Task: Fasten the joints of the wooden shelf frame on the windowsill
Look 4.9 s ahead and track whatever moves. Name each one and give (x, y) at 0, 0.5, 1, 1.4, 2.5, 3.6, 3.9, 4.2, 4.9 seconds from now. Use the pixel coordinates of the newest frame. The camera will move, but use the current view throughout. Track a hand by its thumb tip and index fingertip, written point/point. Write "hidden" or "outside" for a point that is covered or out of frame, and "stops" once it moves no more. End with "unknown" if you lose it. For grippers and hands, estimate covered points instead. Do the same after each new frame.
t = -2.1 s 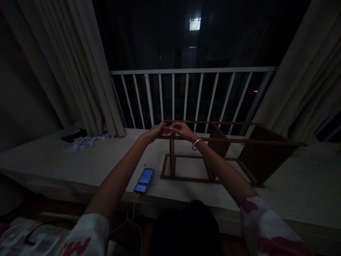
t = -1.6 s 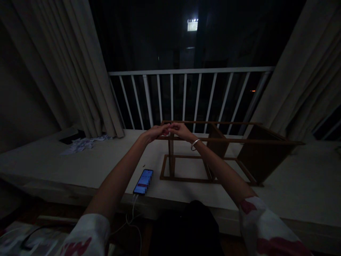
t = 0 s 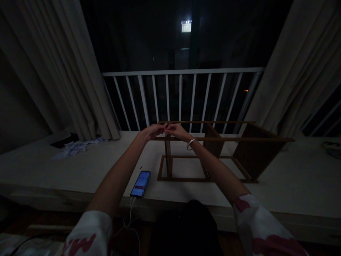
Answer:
left hand: (168, 125)/(167, 129) (168, 126)/(166, 131) (167, 126)/(166, 133) (166, 132)/(167, 131) (168, 129)/(166, 130) (167, 126)/(166, 131) stops

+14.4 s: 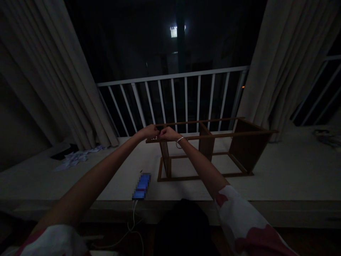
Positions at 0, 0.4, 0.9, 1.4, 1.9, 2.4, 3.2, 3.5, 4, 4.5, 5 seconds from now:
left hand: (160, 133)/(158, 137) (156, 133)/(157, 133) (157, 134)/(158, 135) (160, 132)/(156, 135) (163, 136)/(158, 133) (163, 136)/(160, 134) (160, 132)/(158, 130) (157, 133)/(157, 133) stops

